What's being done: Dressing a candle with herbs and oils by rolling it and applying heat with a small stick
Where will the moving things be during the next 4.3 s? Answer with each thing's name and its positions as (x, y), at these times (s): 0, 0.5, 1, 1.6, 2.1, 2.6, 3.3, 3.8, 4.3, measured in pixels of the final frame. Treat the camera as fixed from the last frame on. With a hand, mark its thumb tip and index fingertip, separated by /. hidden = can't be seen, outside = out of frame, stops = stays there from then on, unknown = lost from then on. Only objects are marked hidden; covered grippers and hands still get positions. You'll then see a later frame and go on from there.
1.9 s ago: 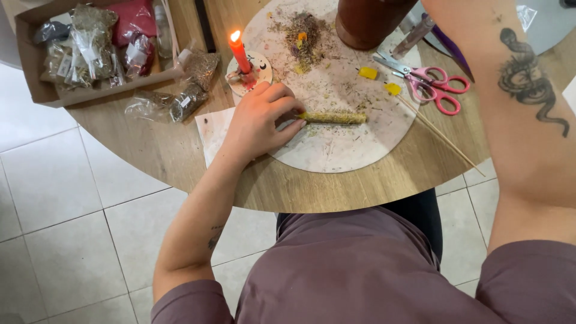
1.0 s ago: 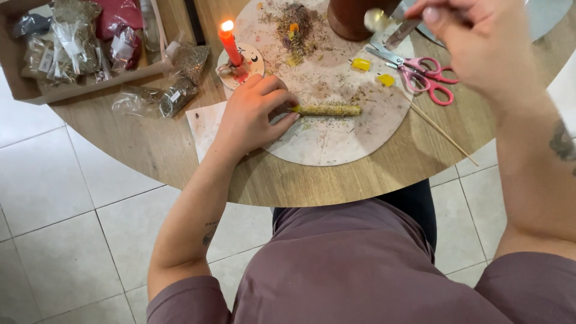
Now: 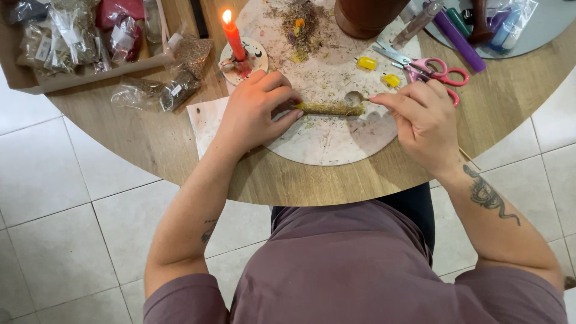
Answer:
small metal spoon: (367, 100) (345, 95) (336, 92) (321, 93) (379, 93) (394, 88) hidden hidden outside
wooden skewer tipped with a yellow candle stub: (378, 74) (378, 74) (378, 74) (378, 74) (378, 74) (378, 74) (378, 74) (427, 104) (354, 70)
right hand: (390, 99)/(376, 99) (371, 94)/(355, 92) (362, 93)/(346, 85) (354, 90)/(331, 90) (405, 98)/(389, 90) (413, 90)/(404, 87) (439, 47)/(456, 54) (455, 120)/(461, 123) (373, 78)/(382, 73)

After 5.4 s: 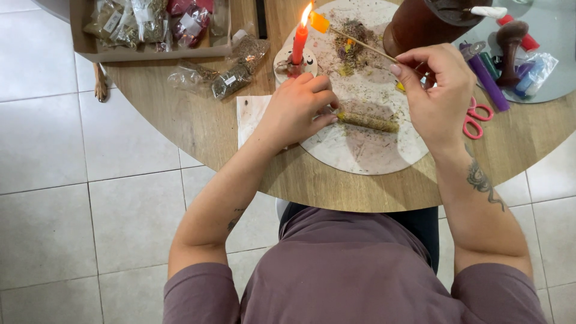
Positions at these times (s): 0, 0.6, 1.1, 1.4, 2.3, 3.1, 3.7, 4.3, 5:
herb-coated yellow candle: (366, 121) (370, 121) (369, 120) (366, 118) (364, 103) stops
wooden skewer tipped with a yellow candle stub: (383, 55) (411, 63) (475, 91) (486, 108) (486, 112) (481, 104) (485, 104) (485, 103) (488, 100)
left hand: (335, 121)/(332, 106) (337, 115)/(331, 111) (340, 114)/(334, 111) (339, 111)/(331, 110) (333, 101)/(324, 101) stops
right hand: (394, 60)/(399, 61) (423, 72)/(429, 71) (480, 102)/(490, 94) (497, 116)/(507, 113) (499, 113)/(503, 111) (509, 92)/(497, 99) (516, 93)/(503, 99) (512, 90)/(504, 98) (514, 88)/(505, 94)

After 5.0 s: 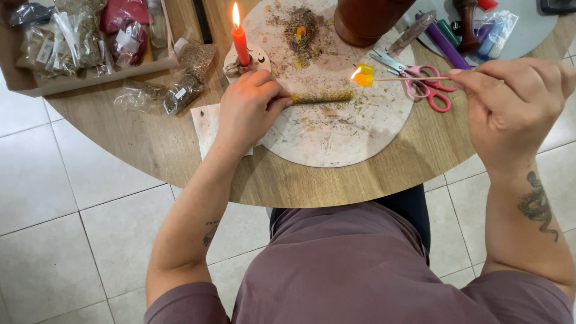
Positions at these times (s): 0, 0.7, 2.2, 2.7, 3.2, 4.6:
right hand: (463, 61)/(455, 69) (475, 60)/(465, 70) (466, 54)/(452, 64) (467, 55)/(450, 65) (468, 53)/(455, 65) (463, 48)/(448, 61)

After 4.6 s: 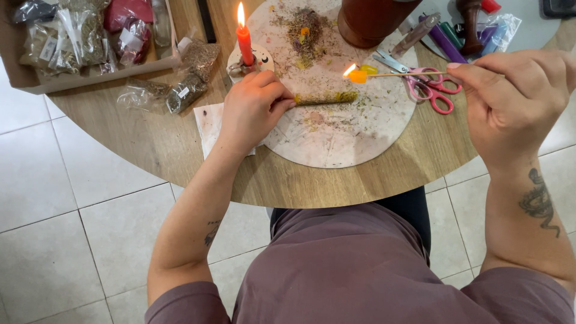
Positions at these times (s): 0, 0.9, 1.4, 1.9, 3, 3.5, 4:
wooden skewer tipped with a yellow candle stub: (434, 74) (430, 71) (428, 72) (425, 71) (424, 70) (422, 70) (420, 70)
right hand: (467, 51)/(452, 64) (474, 49)/(447, 63) (469, 49)/(447, 62) (470, 48)/(443, 62) (464, 45)/(442, 61) (471, 44)/(441, 63) (456, 43)/(438, 63)

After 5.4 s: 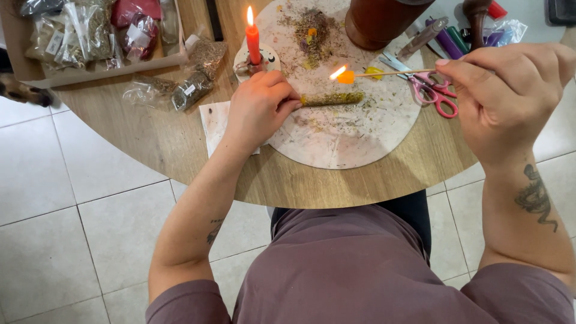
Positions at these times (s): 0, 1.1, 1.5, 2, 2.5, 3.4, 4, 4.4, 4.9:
wooden skewer tipped with a yellow candle stub: (423, 71) (419, 71) (418, 71) (414, 70) (414, 70) (412, 69) (409, 68) stops
right hand: (454, 46)/(441, 64) (447, 43)/(438, 64) (447, 44)/(437, 63) (437, 45)/(433, 63) (444, 44)/(434, 63) (436, 44)/(430, 62) (435, 42)/(426, 62) stops

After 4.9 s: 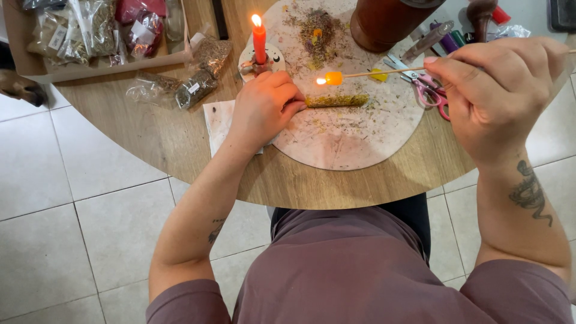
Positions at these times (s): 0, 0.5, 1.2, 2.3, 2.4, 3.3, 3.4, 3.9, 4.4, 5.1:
wooden skewer tipped with a yellow candle stub: (413, 69) (412, 71) (408, 69) (408, 68) (408, 68) (413, 71) (413, 71) (418, 70) (420, 72) (439, 75)
right hand: (444, 40)/(431, 63) (441, 42)/(431, 66) (449, 38)/(423, 61) (447, 39)/(424, 60) (448, 38)/(423, 60) (443, 42)/(431, 65) (444, 41)/(431, 65) (445, 43)/(437, 65) (447, 45)/(439, 64) (479, 53)/(457, 67)

